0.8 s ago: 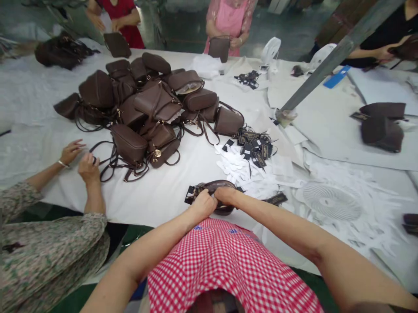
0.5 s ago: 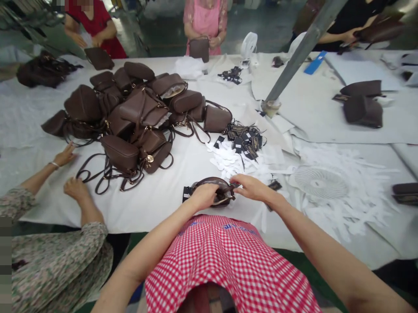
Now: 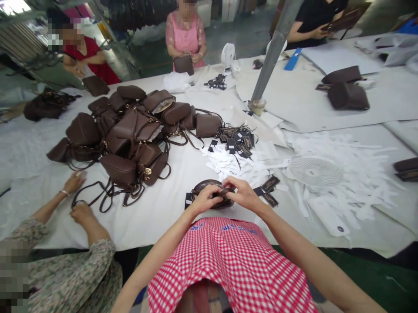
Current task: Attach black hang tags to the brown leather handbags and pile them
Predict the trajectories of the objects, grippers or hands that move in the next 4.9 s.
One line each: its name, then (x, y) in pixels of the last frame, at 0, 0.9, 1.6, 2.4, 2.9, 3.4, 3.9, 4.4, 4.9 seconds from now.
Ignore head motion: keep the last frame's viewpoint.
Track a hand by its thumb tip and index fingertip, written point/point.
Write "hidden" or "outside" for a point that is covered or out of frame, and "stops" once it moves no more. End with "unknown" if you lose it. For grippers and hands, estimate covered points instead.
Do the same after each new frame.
brown leather handbag: (213, 194) (218, 191) (221, 190) (212, 188) (208, 188) (200, 191) (199, 196) (215, 201) (219, 201)
left hand: (222, 199)/(222, 197) (215, 194)/(220, 194) (215, 188)/(218, 187) (224, 198)/(233, 194) (225, 195)/(224, 196) (219, 198)/(218, 197) (198, 193)/(198, 197) (202, 194)/(202, 198) (208, 206)/(210, 194)
right hand: (226, 190)/(224, 188) (233, 194)/(232, 189) (232, 190)/(232, 188) (226, 196)/(228, 199) (230, 195)/(229, 200) (218, 199)/(216, 195) (212, 201)/(215, 201) (233, 204)/(231, 198) (230, 194)/(224, 191)

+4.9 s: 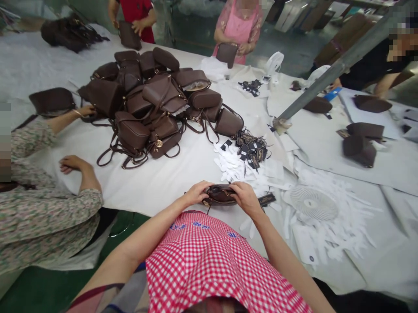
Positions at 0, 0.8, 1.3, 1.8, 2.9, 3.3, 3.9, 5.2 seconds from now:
brown leather handbag: (221, 195) (233, 191) (237, 189) (238, 191) (235, 197) (237, 199) (238, 201) (231, 198)
left hand: (209, 195)/(215, 185) (222, 209)/(231, 193) (231, 207)/(235, 195) (231, 207)/(235, 195) (222, 203)/(225, 197) (226, 207)/(231, 195) (228, 212)/(232, 194) (222, 209)/(223, 207)
right hand: (233, 193)/(228, 188) (240, 196)/(243, 185) (236, 201)/(234, 198) (232, 199)/(234, 201) (234, 197)/(230, 195) (238, 197)/(236, 203) (231, 199)/(233, 207) (227, 202)/(229, 210)

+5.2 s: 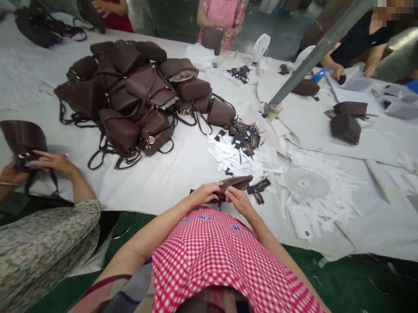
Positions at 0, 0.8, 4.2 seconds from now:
brown leather handbag: (229, 188) (230, 191) (322, 139)
left hand: (220, 200)/(221, 197) (216, 199)/(223, 187) (223, 194)/(227, 190)
right hand: (225, 192)/(227, 200) (226, 192)/(226, 199) (224, 174)/(217, 154)

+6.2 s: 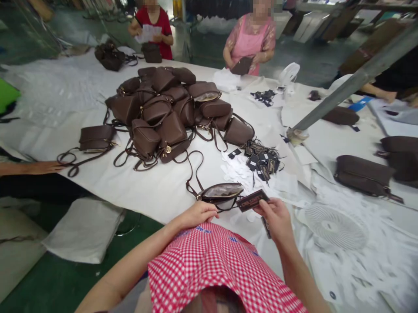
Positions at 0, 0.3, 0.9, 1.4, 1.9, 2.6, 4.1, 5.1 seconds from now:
left hand: (218, 213)/(219, 221) (218, 217)/(220, 218) (200, 205)/(199, 200) (197, 190)/(199, 194) (199, 194)/(195, 187) (196, 185)/(195, 188) (196, 196)/(199, 192) (196, 203)/(197, 198)
right hand: (261, 200)/(266, 200) (214, 219)/(211, 201) (206, 203)/(208, 207) (205, 198)/(208, 200) (205, 195)/(208, 196) (201, 189)/(205, 191) (200, 191)/(198, 189) (196, 192)/(197, 194)

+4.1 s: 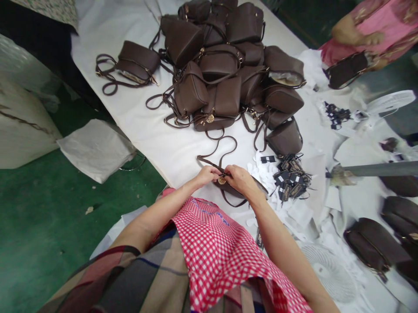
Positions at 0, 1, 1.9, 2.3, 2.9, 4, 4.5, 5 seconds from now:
left hand: (218, 178)/(222, 176) (217, 185)/(219, 181) (220, 183)/(218, 178) (220, 184)/(216, 179) (216, 182)/(214, 178) (217, 170)/(216, 166) (208, 162)/(209, 162) (204, 160)/(207, 161)
right hand: (227, 177)/(225, 173) (222, 176)/(221, 177) (226, 174)/(222, 174) (228, 176)/(224, 178) (246, 190)/(230, 180) (225, 166)/(223, 168) (223, 168)/(216, 164) (221, 167)/(214, 163)

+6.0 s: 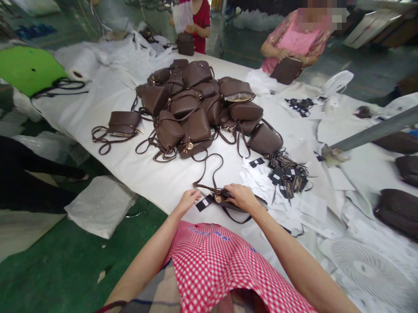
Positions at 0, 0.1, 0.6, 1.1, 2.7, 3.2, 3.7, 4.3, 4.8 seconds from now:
brown leather handbag: (240, 201) (241, 203) (248, 205) (274, 219) (218, 211) (218, 200) (213, 204) (201, 199) (201, 197)
black hang tag: (204, 203) (204, 205) (212, 207) (236, 212) (197, 221) (196, 214) hidden hidden hidden
left hand: (201, 192)/(201, 196) (203, 180)/(206, 185) (240, 187)/(240, 192) (237, 199)/(237, 196) (208, 202)/(206, 195) (214, 178)/(212, 179) (216, 167)/(213, 171) (202, 173)/(208, 163) (180, 148)/(182, 157)
right hand: (228, 199)/(228, 193) (229, 203)/(226, 196) (236, 186)/(228, 170) outside/(407, 116) unknown

